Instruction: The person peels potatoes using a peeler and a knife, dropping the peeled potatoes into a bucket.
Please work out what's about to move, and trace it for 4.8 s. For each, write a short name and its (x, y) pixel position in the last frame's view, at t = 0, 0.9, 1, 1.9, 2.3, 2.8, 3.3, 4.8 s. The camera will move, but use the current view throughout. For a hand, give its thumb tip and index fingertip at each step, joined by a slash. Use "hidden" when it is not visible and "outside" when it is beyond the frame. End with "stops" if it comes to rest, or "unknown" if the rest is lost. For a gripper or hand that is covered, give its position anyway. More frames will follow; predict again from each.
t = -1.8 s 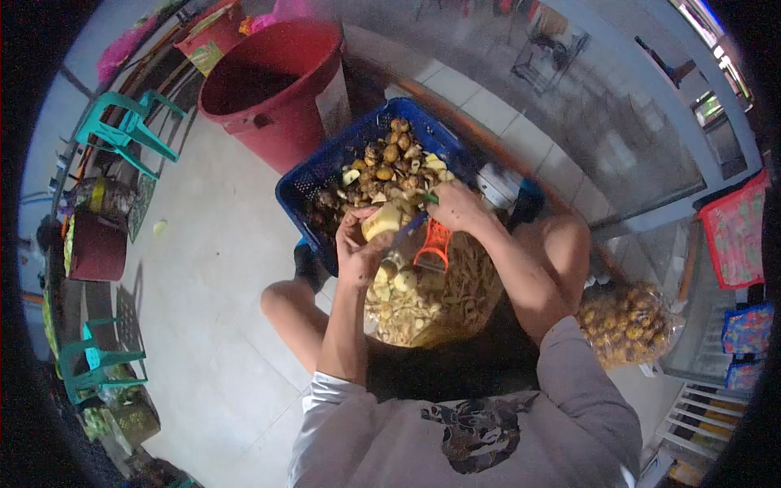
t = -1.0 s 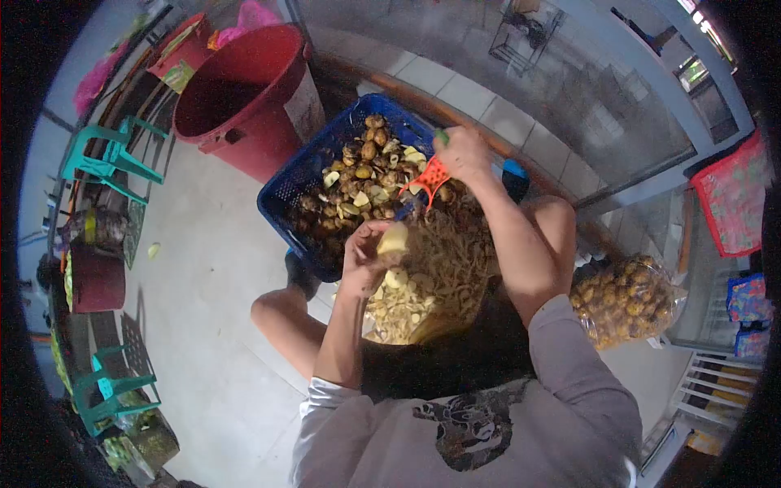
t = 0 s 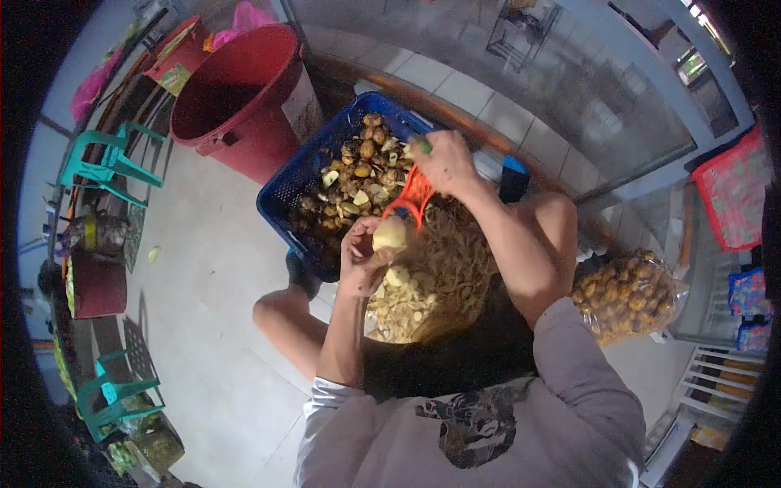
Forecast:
orange peeler: (411, 199) (419, 185) (405, 210) (406, 205) (411, 194) (406, 207) (419, 180) (421, 174)
green-handled knife: (421, 144) (434, 134) (413, 150) (413, 147) (421, 142) (419, 148) (436, 130) (442, 124)
left hand: (394, 252)/(383, 227) (385, 251)/(374, 216) (385, 249)/(376, 214) (392, 245)/(373, 213) (385, 248)/(371, 213) (382, 243)/(373, 212) stops
right hand: (410, 147)/(428, 157) (422, 137)/(431, 150) (402, 153)/(420, 161) (404, 146)/(426, 161) (410, 139)/(429, 158) (410, 139)/(427, 163) (416, 128)/(437, 148) (428, 123)/(441, 141)

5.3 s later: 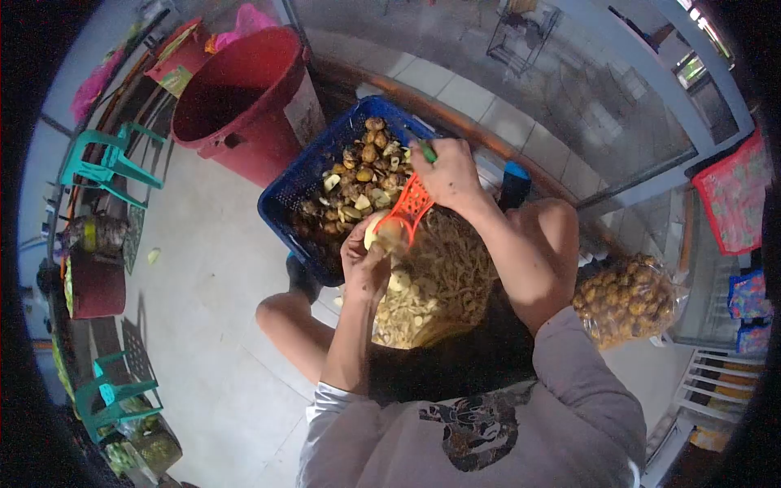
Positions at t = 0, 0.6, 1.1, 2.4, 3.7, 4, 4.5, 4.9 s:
pale peeled potato: (382, 232) (376, 229) (357, 219) (371, 231) (386, 235) (380, 230) stops
orange peeler: (409, 207) (408, 200) (416, 190) (414, 207) (405, 209) (412, 194) (414, 190) (421, 185)
green-handled knife: (426, 150) (437, 150) (443, 138) (427, 149) (417, 144) (430, 142) (429, 140) (440, 139)
left hand: (382, 249)/(383, 216) (352, 234)/(375, 216) (340, 225)/(353, 206) (379, 245)/(363, 216) (382, 249)/(379, 220) (367, 244)/(372, 221) (380, 249)/(374, 214) (374, 249)/(372, 213)
right hand: (411, 150)/(429, 166) (421, 145)/(431, 163) (432, 139)/(442, 154) (413, 150)/(436, 167) (407, 151)/(426, 163) (415, 144)/(433, 159) (415, 142)/(434, 158) (424, 137)/(440, 153)

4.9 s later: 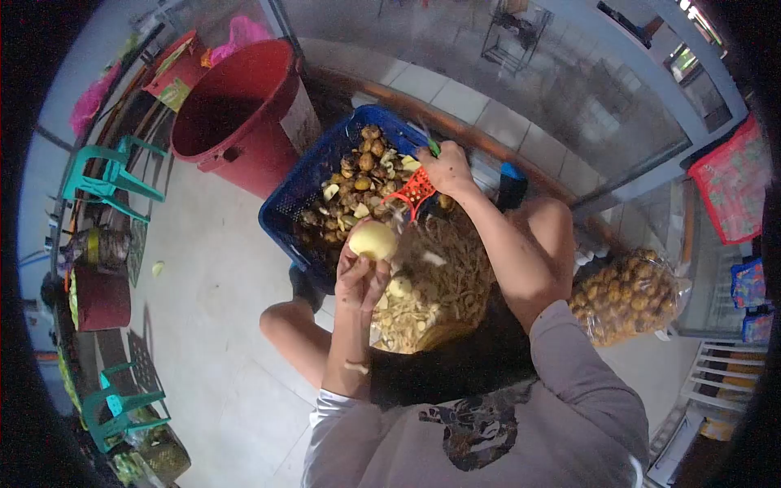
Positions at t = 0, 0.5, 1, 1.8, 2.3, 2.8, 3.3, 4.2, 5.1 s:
pale peeled potato: (373, 240) (375, 241) (373, 237) (380, 244) (378, 241) (354, 231) (342, 227) (343, 225) hidden
orange peeler: (415, 192) (402, 209) (410, 199) (406, 210) (409, 195) (414, 206) (395, 271) (424, 249) (449, 275)
green-handled knife: (432, 145) (416, 153) (427, 147) (413, 152) (420, 146) (422, 154) (365, 234) (405, 206) hidden
left hand: (370, 256)/(368, 221) (373, 255)/(367, 219) (366, 252)/(368, 222) (380, 259)/(369, 222) (375, 258)/(373, 224) (344, 249)/(349, 216) (346, 247)/(333, 224) (330, 228)/(341, 217) (308, 188)/(303, 185)
right hand: (416, 144)/(433, 159) (400, 158)/(423, 173) (413, 149)/(429, 168) (399, 155)/(424, 169) (406, 159)/(426, 170) (411, 161)/(427, 170) (375, 239)/(385, 229) (411, 217)/(423, 210) (433, 250)/(434, 238)

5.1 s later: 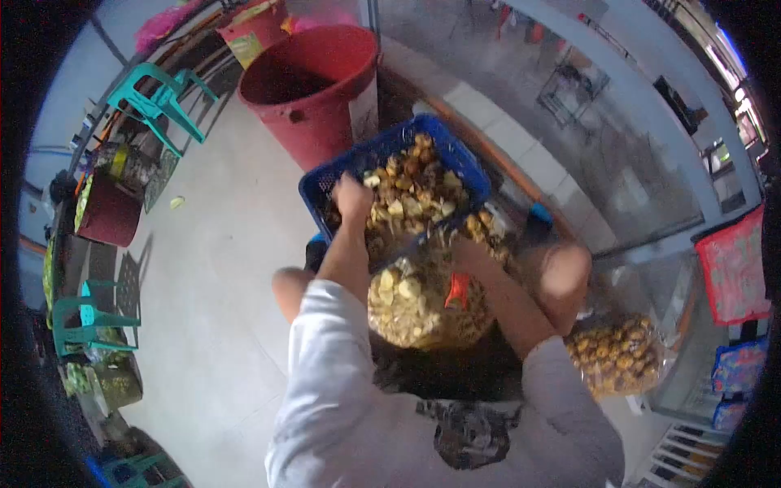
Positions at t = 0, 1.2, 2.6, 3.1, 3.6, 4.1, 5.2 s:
orange peeler: (458, 290) (459, 271) stops
red-trimmed patterned fabric cover: (735, 268) (735, 268) (644, 182) (516, 211) (493, 168) (446, 263) (437, 376)
left hand: (361, 169)/(356, 165) (352, 198)/(352, 195) (409, 260)/(410, 220) (480, 309)/(456, 257) (384, 221)/(385, 192) (389, 326)/(389, 296) (419, 361)/(419, 360)
right hand: (454, 260)/(457, 250) (709, 195)/(730, 192) unknown

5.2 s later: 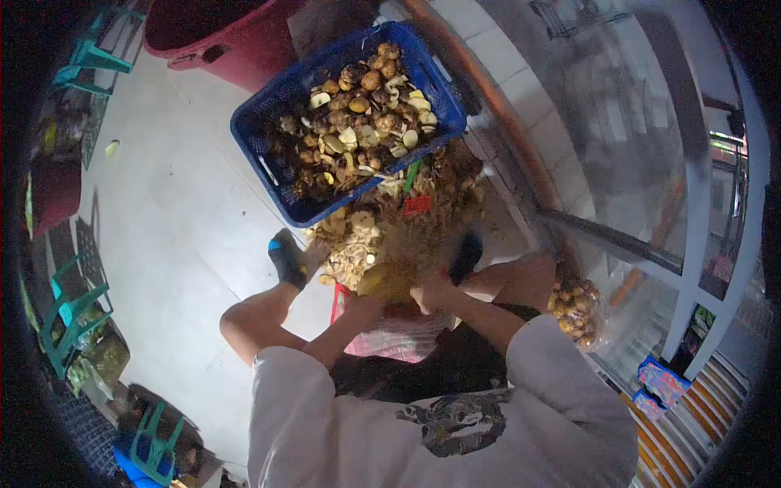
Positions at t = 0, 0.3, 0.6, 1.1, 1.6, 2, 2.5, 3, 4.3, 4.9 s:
red-trimmed patterned fabric cover: (390, 332) (387, 321) (385, 306) stops
left hand: (374, 312)/(373, 308) (369, 307)/(368, 302) (365, 291)/(376, 276) (363, 270)/(357, 236) (369, 283)/(365, 271) (371, 312)/(366, 308) (373, 285)/(373, 278) (357, 252)/(350, 223) (344, 238)/(335, 215) (346, 217)/(334, 197)
right hand: (427, 300)/(424, 296) (421, 303)/(417, 293) (402, 268)/(399, 257) (403, 227)/(406, 214) (407, 254)/(409, 250) (430, 296)/(432, 291) (414, 254)/(410, 249) (404, 210)/(406, 198) (420, 191)/(418, 179) (417, 210)/(418, 205)

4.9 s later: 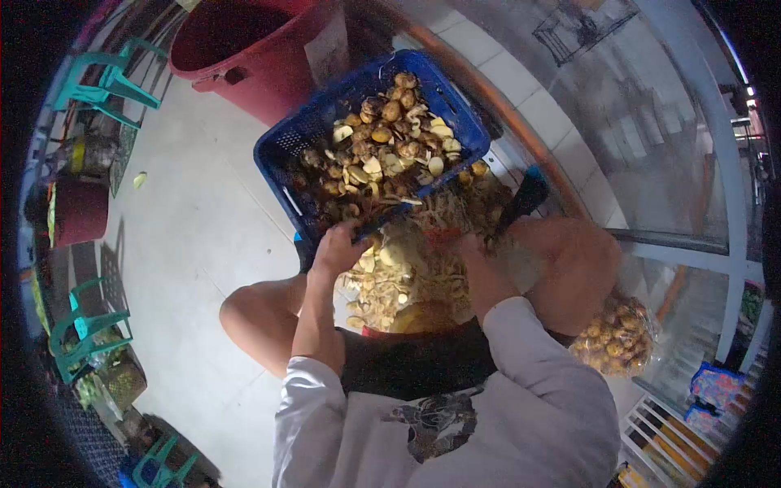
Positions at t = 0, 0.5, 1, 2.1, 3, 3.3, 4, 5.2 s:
orange peeler: (444, 237) (472, 220) (497, 199) (508, 176) (437, 231) (446, 218) (428, 236) (468, 205)
green-handled knife: hidden hidden hidden (509, 131) (429, 207) (442, 191) (424, 215) (490, 150)
blue plastic crate: (371, 146) (379, 161) (380, 157) (369, 142) stops
brown unpeeled potato: hidden hidden hidden (385, 135) (400, 187) (410, 210) (400, 199) (405, 205)
left hand: (372, 242)/(359, 222) (369, 236)/(364, 217) (368, 246)/(361, 226) (388, 142)/(377, 123) (413, 216)/(398, 177) (420, 237)/(405, 200) (407, 223)/(395, 181) (411, 223)/(395, 183)
right hand: (449, 243)/(449, 238) (477, 216)/(480, 216) (515, 185)/(507, 174) (523, 162)/(513, 134) (445, 230)/(449, 194) (457, 211)/(462, 189) (421, 238)/(428, 197) (466, 154)/(473, 163)

